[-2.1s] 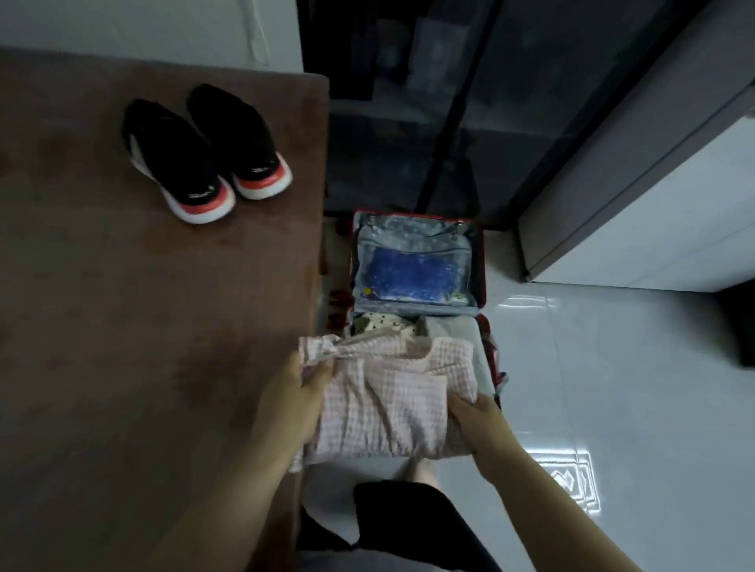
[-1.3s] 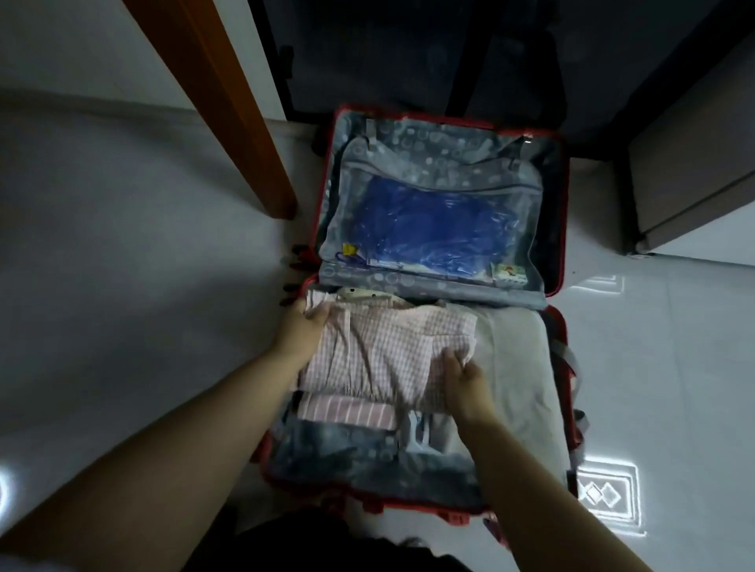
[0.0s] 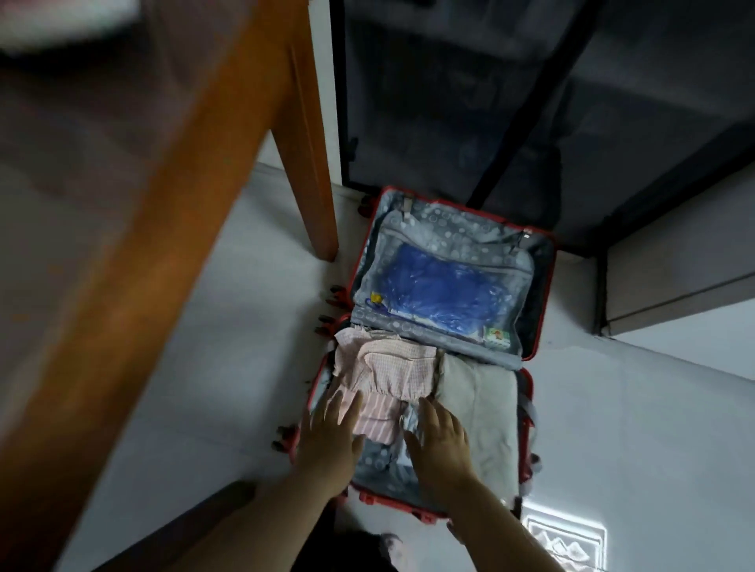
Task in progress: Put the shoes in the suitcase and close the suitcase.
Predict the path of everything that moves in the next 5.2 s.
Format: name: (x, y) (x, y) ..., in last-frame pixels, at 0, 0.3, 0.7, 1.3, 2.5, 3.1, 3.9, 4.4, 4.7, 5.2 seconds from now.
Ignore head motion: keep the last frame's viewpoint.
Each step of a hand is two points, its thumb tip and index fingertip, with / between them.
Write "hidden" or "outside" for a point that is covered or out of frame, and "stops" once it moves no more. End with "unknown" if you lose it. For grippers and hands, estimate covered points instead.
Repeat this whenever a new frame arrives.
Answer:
black sneaker with white stripes: (65, 21) (65, 21) (65, 21) outside (356, 448) stops
black sneaker with white stripes: outside outside outside outside (456, 497) (439, 489) stops
grey luggage strap: (527, 419) (527, 419) (527, 419) (527, 419) (527, 419) (527, 419) hidden hidden hidden (469, 392)
grey luggage strap: hidden hidden hidden hidden hidden (335, 349) (335, 349) (336, 360) (337, 369) (338, 382)
left hand: (365, 431)/(360, 387) (329, 477)/(299, 348) unknown
right hand: (405, 421)/(423, 393) (410, 416)/(435, 335) outside outside (482, 502)/(482, 473) (469, 483)/(478, 460) unknown

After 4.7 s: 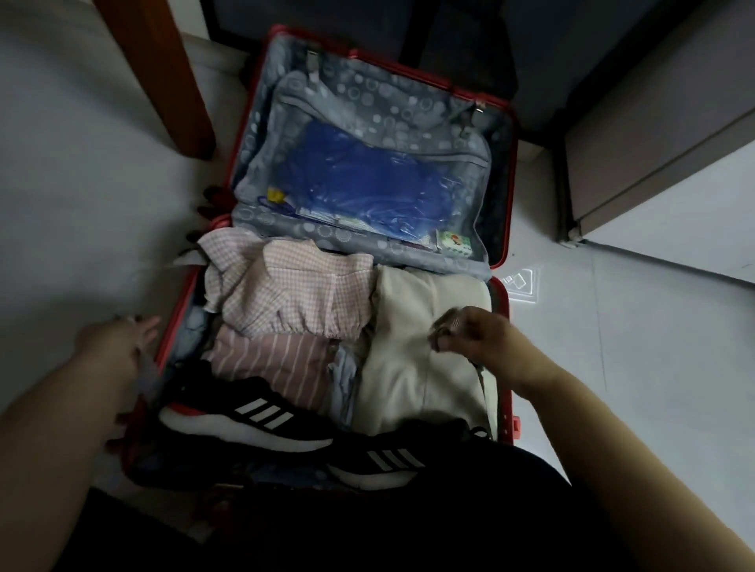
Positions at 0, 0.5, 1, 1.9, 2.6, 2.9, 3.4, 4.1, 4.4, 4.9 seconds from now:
red hard-shell suitcase: (354, 248) (354, 248) (354, 248) (354, 248) (354, 248) (354, 248) (354, 248) (371, 248) (418, 213) (443, 244)
grey luggage strap: hidden (433, 293) (362, 340) (336, 340) (337, 341) (430, 363) stops
grey luggage strap: (204, 292) (205, 311) (237, 300) (250, 305) (250, 306) (287, 336) stops

